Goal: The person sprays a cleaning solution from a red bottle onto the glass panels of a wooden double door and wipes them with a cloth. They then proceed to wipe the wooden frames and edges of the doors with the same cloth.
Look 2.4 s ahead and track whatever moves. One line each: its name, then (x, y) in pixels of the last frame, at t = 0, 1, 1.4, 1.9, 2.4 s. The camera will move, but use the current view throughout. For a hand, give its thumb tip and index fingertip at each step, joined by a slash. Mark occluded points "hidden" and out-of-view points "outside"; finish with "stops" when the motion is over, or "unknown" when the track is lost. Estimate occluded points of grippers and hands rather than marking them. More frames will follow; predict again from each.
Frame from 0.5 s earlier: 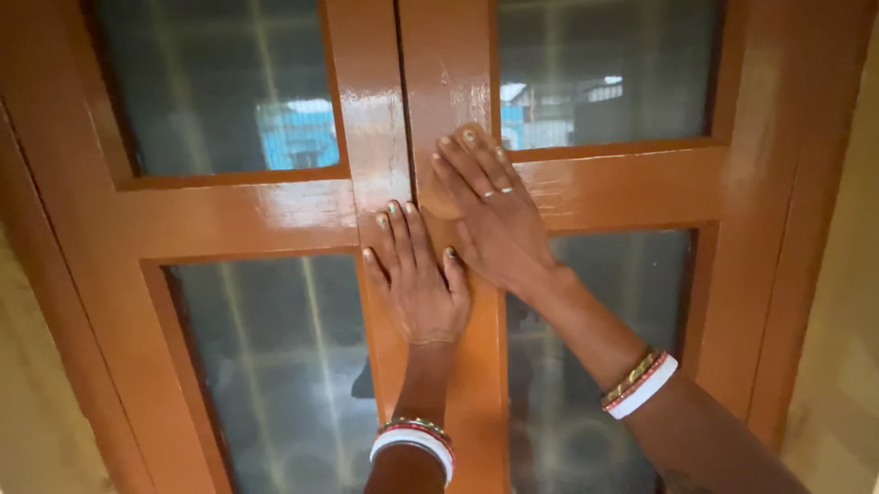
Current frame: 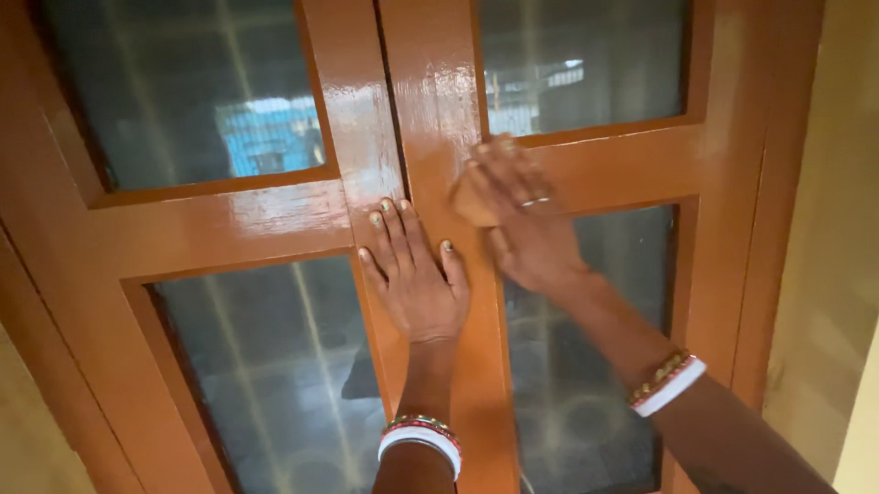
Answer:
orange-brown wiping cloth: (485, 191) (496, 179) (622, 163) (724, 141) (714, 209)
left hand: (444, 242)/(399, 199) (444, 241)/(418, 198) (493, 231)/(488, 173) (580, 197)/(575, 144) (580, 195)/(576, 144)
right hand: (492, 225)/(474, 163) (511, 218)/(492, 148) (635, 203)/(621, 132) (725, 175)/(737, 110) (717, 237)/(724, 178)

